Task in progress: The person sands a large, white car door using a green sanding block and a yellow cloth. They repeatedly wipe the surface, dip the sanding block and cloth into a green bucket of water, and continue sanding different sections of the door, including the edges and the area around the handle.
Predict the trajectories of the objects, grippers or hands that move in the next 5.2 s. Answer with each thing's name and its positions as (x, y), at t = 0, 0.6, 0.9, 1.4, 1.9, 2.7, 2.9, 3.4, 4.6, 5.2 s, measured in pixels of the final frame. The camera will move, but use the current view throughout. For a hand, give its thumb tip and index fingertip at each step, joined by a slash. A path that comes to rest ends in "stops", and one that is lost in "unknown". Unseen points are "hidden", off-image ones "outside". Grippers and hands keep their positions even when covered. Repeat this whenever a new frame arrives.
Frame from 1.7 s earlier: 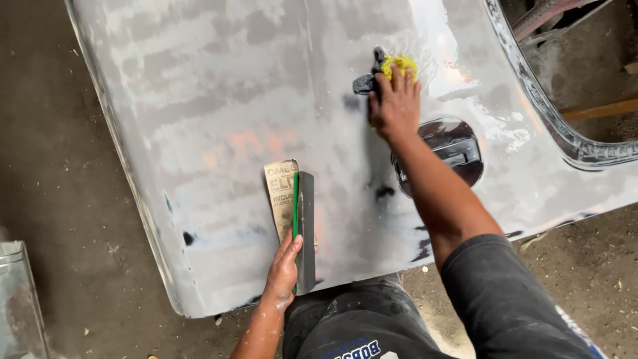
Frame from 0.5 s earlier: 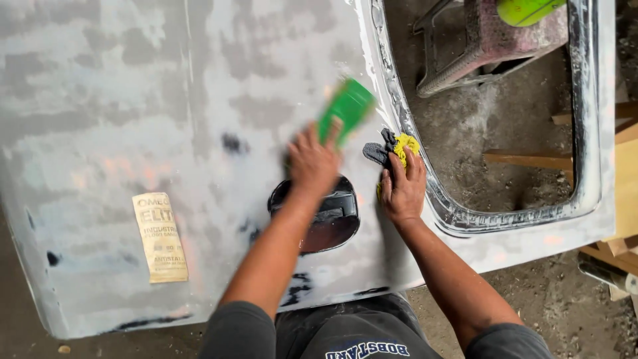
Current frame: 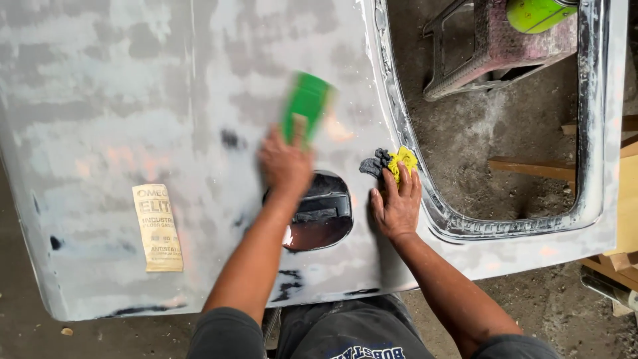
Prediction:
green sanding block: (304, 112) (380, 137) (272, 40) (219, 44) (253, 114) (383, 153) (424, 221) (458, 264) (408, 258) (468, 277)
yellow and gray cloth: (392, 164) (394, 169) (395, 170) (396, 172) (397, 176) (418, 243) (494, 251) (530, 253) (494, 276) (523, 275)
left hand: (308, 150)/(296, 118) (357, 150)/(370, 121) (298, 80)/(278, 46) (256, 81)/(230, 52) (262, 154)/(251, 125) (372, 185)/(374, 153) (400, 240)/(417, 214) (437, 282)/(449, 255) (406, 288)/(405, 261) (452, 304)/(465, 281)
right hand: (373, 193)/(385, 172) (371, 197)/(383, 178) (372, 197)/(384, 177) (374, 200)/(387, 180) (377, 202)/(388, 183) (407, 268)/(414, 248) (473, 269)/(484, 253) (514, 274)/(522, 254) (487, 302)/(488, 272) (515, 292)/(523, 273)

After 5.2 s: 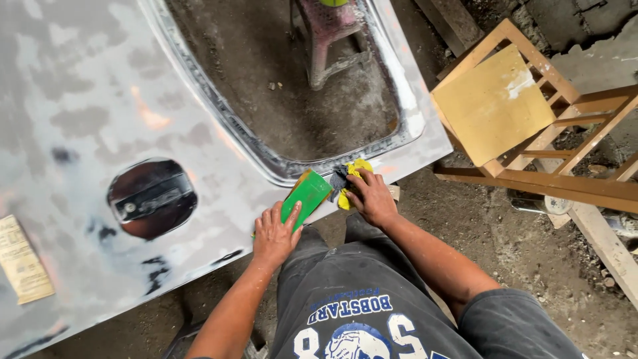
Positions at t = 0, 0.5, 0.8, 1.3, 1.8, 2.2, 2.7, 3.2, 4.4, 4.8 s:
green sanding block: (303, 199) (399, 154) (420, 140) (387, 132) (386, 115) (393, 74) outside outside outside outside
yellow and gray cloth: (350, 179) (437, 129) (450, 130) (433, 97) (391, 43) outside outside (380, 10) outside (365, 7)
left hand: (300, 229)/(299, 203) (394, 183)/(399, 155) (414, 169)/(418, 139) (392, 159)/(384, 133) (398, 138)/(384, 115) (406, 94)/(391, 74) outside outside outside outside
right hand: (349, 197)/(349, 178) (439, 136)/(442, 122) (451, 130)/(453, 119) (433, 115)/(433, 94) (395, 64)/(389, 45) outside outside (390, 29)/(380, 20) (371, 14)/(361, 1) (372, 16)/(361, 2)

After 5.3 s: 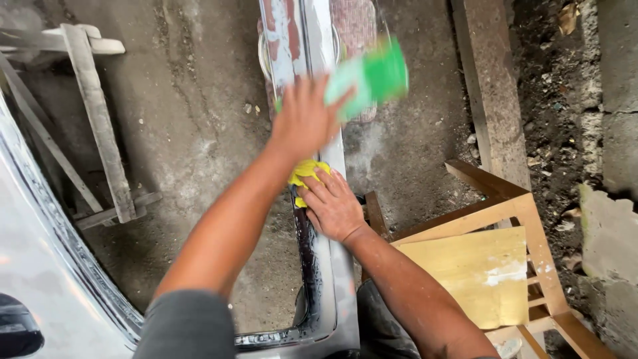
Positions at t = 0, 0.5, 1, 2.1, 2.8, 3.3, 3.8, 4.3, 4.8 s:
green sanding block: (357, 82) (349, 44) (321, 10) (300, 6) (331, 128) (329, 132) (331, 85) (330, 34) (320, 39)
yellow and gray cloth: (309, 177) (299, 175) (298, 176) (301, 175) (309, 184) (306, 215) (307, 228) (314, 232) (330, 178)
left hand: (337, 118)/(350, 80) (330, 91)/(341, 45) (324, 54)/(326, 6) (314, 43)/(301, 1) (306, 159)/(324, 120) (314, 168)/(323, 129) (328, 136)/(323, 92) (349, 74)/(329, 28) (336, 82)/(315, 36)
right hand: (308, 209)/(298, 187) (306, 210)/(298, 191) (306, 211)/(298, 194) (307, 212)/(300, 195) (306, 213)/(300, 197) (315, 247)/(304, 229) (317, 261)/(306, 243) (316, 264)/(306, 246) (334, 197)/(335, 184)

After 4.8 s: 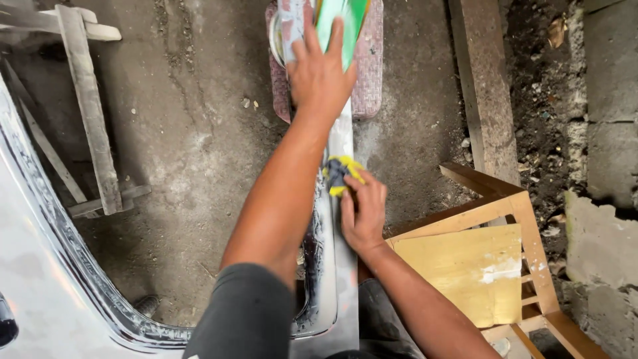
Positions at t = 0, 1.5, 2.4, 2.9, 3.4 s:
green sanding block: (339, 30) (334, 80) (380, 283) outside outside
yellow and gray cloth: (343, 174) (333, 182) (378, 333) outside outside
left hand: (352, 75)/(333, 27) (340, 128)/(330, 81) (365, 312)/(374, 284) outside outside
right hand: (346, 193)/(348, 179) (326, 201)/(334, 181) (369, 352)/(374, 338) outside outside

